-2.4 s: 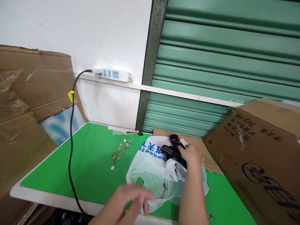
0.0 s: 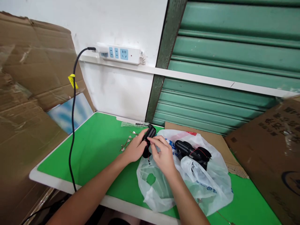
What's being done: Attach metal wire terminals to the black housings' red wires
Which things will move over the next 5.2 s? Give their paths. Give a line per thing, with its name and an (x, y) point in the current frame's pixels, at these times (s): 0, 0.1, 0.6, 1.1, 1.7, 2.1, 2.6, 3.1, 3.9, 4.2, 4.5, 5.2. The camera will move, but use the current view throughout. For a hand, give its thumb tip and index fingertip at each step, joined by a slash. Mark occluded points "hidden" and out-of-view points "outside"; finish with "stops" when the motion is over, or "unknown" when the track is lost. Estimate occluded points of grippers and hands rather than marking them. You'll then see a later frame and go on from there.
black housing with red wire: (149, 141) (148, 140) (148, 142) (148, 142) (148, 141) (150, 138) (149, 141) (151, 141) (153, 145) (153, 145) (152, 144) (124, 122)
left hand: (145, 141)/(150, 130) (145, 140)/(151, 130) (146, 141)/(153, 130) (146, 141)/(152, 130) (146, 143)/(150, 130) (146, 142)/(151, 128) (146, 142)/(152, 129) (148, 140)/(153, 128) (153, 143)/(155, 138) (152, 143)/(155, 137) (151, 142)/(154, 136) (123, 120)/(130, 120)
right hand: (153, 142)/(147, 137) (153, 142)/(150, 132) (154, 142)/(155, 132) (153, 142)/(151, 136) (153, 143)/(150, 140) (153, 141)/(150, 136) (153, 141)/(150, 144) (157, 138)/(157, 133) (153, 145)/(155, 130) (153, 145)/(156, 130) (153, 144)/(155, 130) (151, 141)/(148, 135)

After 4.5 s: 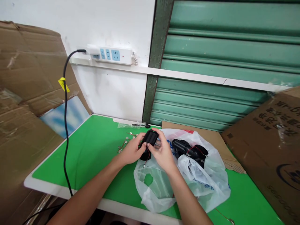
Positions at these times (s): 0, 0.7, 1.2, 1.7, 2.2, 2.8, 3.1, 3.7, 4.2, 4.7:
black housing with red wire: (148, 144) (119, 123) (118, 122) (130, 137) (137, 140) (142, 144) stops
small metal wire terminal: hidden hidden (136, 140) (150, 141) (150, 137) (148, 140) (146, 143) stops
left hand: (147, 142)/(150, 136) (118, 121)/(126, 121) (118, 123)/(122, 120) (131, 128)/(140, 133) (135, 128)/(151, 134) (142, 136)/(146, 138) (146, 136)/(147, 141) (145, 137)/(147, 140) stops
right hand: (149, 144)/(151, 130) (147, 141)/(144, 135) (139, 143)/(138, 144) (153, 143)/(152, 145) (153, 137)/(152, 137) (151, 140)/(150, 141) (149, 142)/(148, 146) (149, 141)/(147, 144) stops

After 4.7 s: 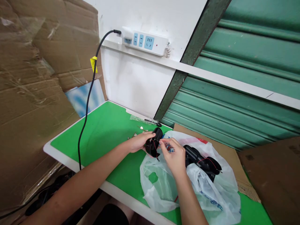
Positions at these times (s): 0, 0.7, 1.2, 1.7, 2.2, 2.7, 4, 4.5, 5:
right hand: (162, 141)/(159, 143) (162, 141)/(160, 143) (161, 144)/(158, 145) (163, 143)/(160, 144) (162, 144)/(161, 147) (160, 144)/(158, 146) (159, 146)/(156, 147) (160, 144)/(158, 146) (160, 147)/(158, 149)

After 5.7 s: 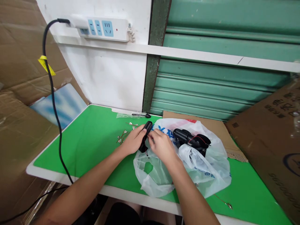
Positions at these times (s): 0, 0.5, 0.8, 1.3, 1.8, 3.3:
left hand: (146, 128)/(151, 131) (145, 128)/(150, 130) (146, 129)/(152, 131) (146, 129)/(151, 130) (147, 132)/(149, 124) (150, 135)/(152, 124)
right hand: (150, 136)/(149, 138) (152, 137)/(150, 139) (151, 137)/(149, 139) (150, 135)/(148, 138) (150, 135)/(145, 133) (148, 137)/(150, 124)

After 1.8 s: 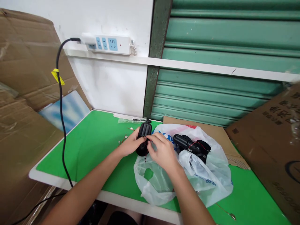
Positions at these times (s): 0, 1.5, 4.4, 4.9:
black housing with red wire: (191, 144) (191, 144) (157, 137) (144, 127)
left hand: (146, 137)/(149, 130) (149, 140)/(152, 130) (148, 121)/(154, 130) (138, 117)/(143, 114)
right hand: (150, 141)/(145, 138) (147, 142)/(149, 130) (148, 149)/(138, 136) (155, 135)/(161, 126)

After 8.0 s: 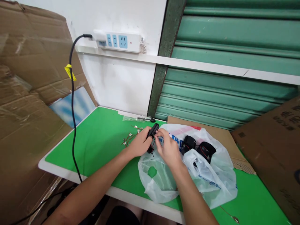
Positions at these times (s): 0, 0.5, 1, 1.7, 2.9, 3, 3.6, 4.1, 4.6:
black housing with red wire: (152, 136) (152, 135) (151, 135) (155, 137) (152, 135) (144, 128) (126, 114) stops
small metal wire terminal: hidden hidden hidden hidden hidden hidden hidden (127, 148) (143, 140)
left hand: (150, 136)/(155, 133) (150, 136)/(154, 134) (150, 137)/(152, 134) (153, 134)/(157, 133) (150, 131)/(154, 130) (144, 124)/(148, 123) (125, 114)/(128, 112) (124, 112)/(129, 112) (125, 113)/(132, 111)
right hand: (157, 137)/(155, 129) (156, 136)/(154, 133) (155, 137)/(152, 139) (157, 137)/(162, 120) (156, 136)/(162, 121) (160, 133)/(166, 121) (145, 145)/(138, 138) (128, 151)/(128, 151) (144, 139)/(142, 142)

